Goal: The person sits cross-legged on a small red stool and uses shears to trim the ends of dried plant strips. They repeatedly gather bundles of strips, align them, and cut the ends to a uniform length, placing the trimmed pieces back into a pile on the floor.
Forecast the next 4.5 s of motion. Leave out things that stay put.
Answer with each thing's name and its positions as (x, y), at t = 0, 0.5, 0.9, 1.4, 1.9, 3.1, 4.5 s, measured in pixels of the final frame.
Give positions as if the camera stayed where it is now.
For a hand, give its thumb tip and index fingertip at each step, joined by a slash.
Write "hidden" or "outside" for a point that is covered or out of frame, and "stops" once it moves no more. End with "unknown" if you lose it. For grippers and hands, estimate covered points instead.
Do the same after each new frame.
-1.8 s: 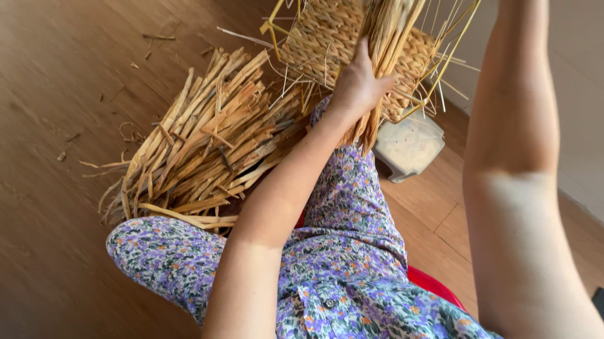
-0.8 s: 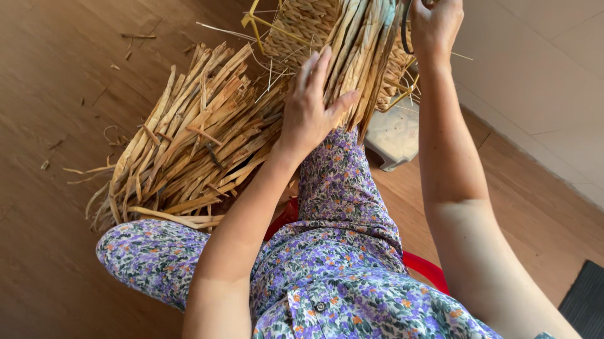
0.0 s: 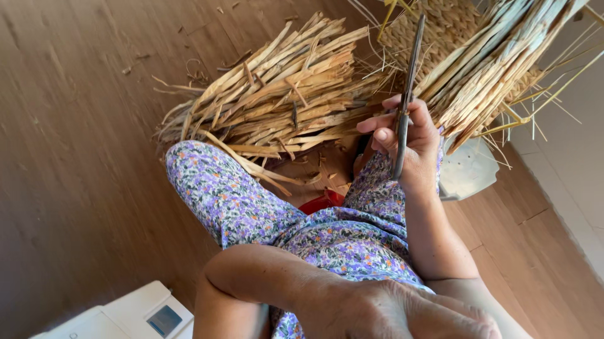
metal shears: (406, 102) (405, 109) (383, 112) (371, 112) (363, 114) (366, 111) (318, 151)
small bunch of dried plant strips: hidden hidden (250, 166) (241, 165) (240, 167) (235, 121) (301, 144)
left hand: outside (261, 127)/(261, 124) (285, 187)/(285, 184) (259, 180)/(256, 178) (260, 187)/(260, 180) (246, 121)/(244, 114) (302, 146)/(298, 142)
right hand: (376, 130)/(390, 105) (379, 121)/(386, 102) (362, 125)/(364, 107) (355, 128)/(353, 113) (347, 132)/(345, 117) (351, 127)/(350, 115) (303, 184)/(317, 136)

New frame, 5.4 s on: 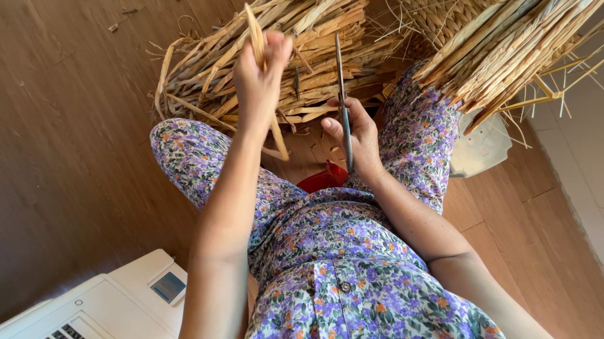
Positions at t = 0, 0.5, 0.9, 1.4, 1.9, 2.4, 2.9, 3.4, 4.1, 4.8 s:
metal shears: (343, 105) (349, 96) (394, 80) (342, 125) (383, 104) (331, 127) (325, 132) (325, 135) (333, 123) (347, 108)
small bunch of dried plant strips: (264, 75) (283, 61) (287, 161) (298, 135) (302, 152) (277, 131) (284, 127) (288, 128) (302, 125) (158, 44)
left hand: (287, 41)/(282, 41) (303, 39)/(297, 43) (305, 158)/(309, 158) (324, 131)/(312, 120) (319, 143)/(321, 127) (288, 129)/(290, 120) (298, 124)/(300, 124) (303, 122)/(303, 122) (316, 117)/(318, 123) outside
right hand: (323, 120)/(331, 105) (332, 113)/(338, 95) (356, 106)/(372, 73) (320, 154)/(333, 121) (333, 140)/(350, 96) (310, 168)/(326, 105) (302, 172)/(326, 114) (302, 181)/(323, 117) (318, 158)/(328, 123) (338, 122)/(339, 108)

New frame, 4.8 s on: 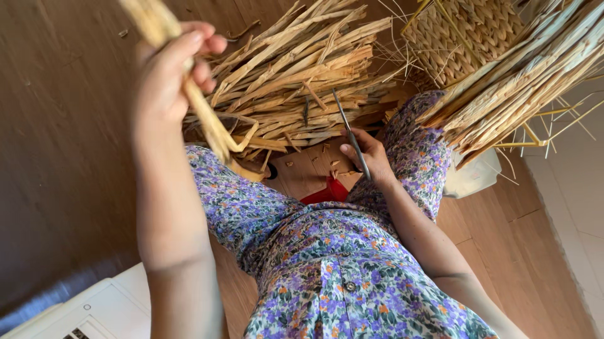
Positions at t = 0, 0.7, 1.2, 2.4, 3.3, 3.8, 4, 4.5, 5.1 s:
metal shears: (351, 135) (346, 135) (409, 66) (358, 111) (353, 128) (397, 113) (393, 115) (395, 108) (393, 85)
small bunch of dried plant strips: (187, 85) (253, 89) (280, 169) (296, 116) (321, 116) (261, 77) (294, 71) (305, 91) (297, 125)
left hand: (197, 37)/(204, 31) (269, 46)/(261, 50) (293, 154)/(297, 160) (313, 106)/(315, 102) (339, 112)/(336, 113) (276, 41)/(280, 45) (315, 54)/(312, 52) (325, 82)/(323, 78) (328, 130)/(320, 123)
right hand: (343, 148)/(344, 133) (337, 149)/(339, 133) (363, 100)/(380, 67) (334, 148)/(350, 100) (334, 155)/(347, 119) (375, 128)/(377, 116) (371, 129)/(374, 118) (370, 128)/(384, 104) (344, 120)/(369, 76)

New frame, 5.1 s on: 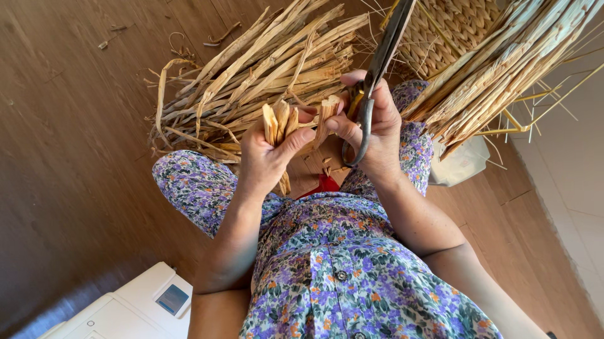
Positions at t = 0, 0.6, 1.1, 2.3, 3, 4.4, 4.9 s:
metal shears: (370, 87) (369, 88) (329, 126) (344, 114) (367, 122) (389, 67) (378, 84)
small bunch of dried plant strips: (280, 132) (296, 137) (280, 123) (164, 135) (243, 65) (254, 136) (288, 128)
left hand: (310, 135)/(303, 128) (322, 135)/(303, 125) (301, 118)/(301, 108) (153, 132)/(150, 104) (269, 11)/(264, 12) (285, 136)/(278, 124) (316, 128)/(304, 114)
right hand: (325, 124)/(346, 80) (322, 127)/(342, 81) (308, 166)/(326, 110) (329, 132)/(342, 110) (351, 133)/(361, 118) (333, 122)/(358, 65) (330, 128)/(348, 75)

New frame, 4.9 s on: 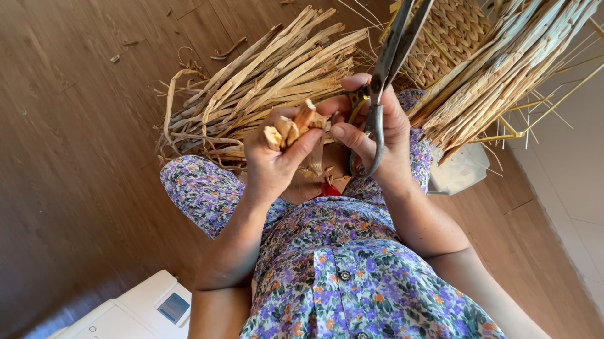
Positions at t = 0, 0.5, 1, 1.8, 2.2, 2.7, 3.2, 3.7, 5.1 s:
metal shears: (377, 89) (363, 98) (331, 122) (335, 130) (374, 127) (362, 133) (356, 120) (356, 90) (329, 134)
small bunch of dried plant strips: (293, 132) (286, 136) (278, 132) (293, 126) (263, 87) (293, 97) (280, 102) (268, 144) (285, 122)
left hand: (319, 132)/(308, 118) (313, 138)/(305, 127) (294, 127)/(295, 121) (309, 122)/(311, 119) (282, 56)/(276, 56) (298, 66)/(295, 53) (296, 92)/(288, 84) (292, 144)/(291, 141) (301, 119)/(303, 110)
right hand: (333, 131)/(349, 81) (323, 138)/(340, 93) (308, 153)/(331, 104) (320, 155)/(333, 125) (356, 138)/(363, 126) (348, 145)/(356, 132) (337, 136)/(346, 113) (327, 130)/(336, 97) (310, 165)/(327, 123)

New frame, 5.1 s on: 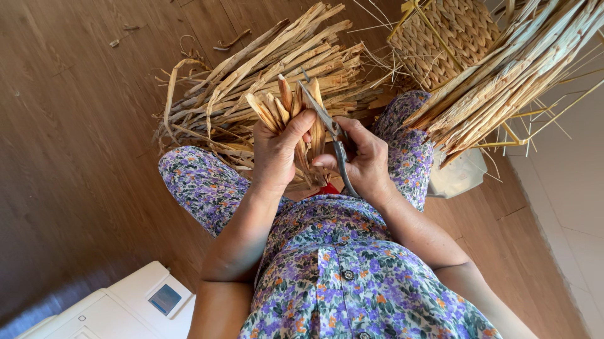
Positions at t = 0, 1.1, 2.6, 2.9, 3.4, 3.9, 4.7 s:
metal shears: (334, 132) (389, 118) (381, 84) (343, 121) (339, 122) (336, 119) (388, 109)
small bunch of dried plant strips: (291, 118) (299, 96) (297, 113) (286, 116) (285, 117) (296, 115) (200, 98)
left hand: (308, 115)/(310, 107) (314, 73)/(306, 64) (325, 116)/(322, 108) (303, 112)/(298, 99) (306, 117)/(304, 106) (315, 111)/(317, 104) (239, 89)/(221, 71)
right hand: (314, 163)/(333, 121) (366, 135)/(372, 122) (340, 118)/(359, 76) (322, 149)/(338, 105) (319, 148)/(332, 113) (307, 149)/(339, 102) (363, 122)/(370, 108)

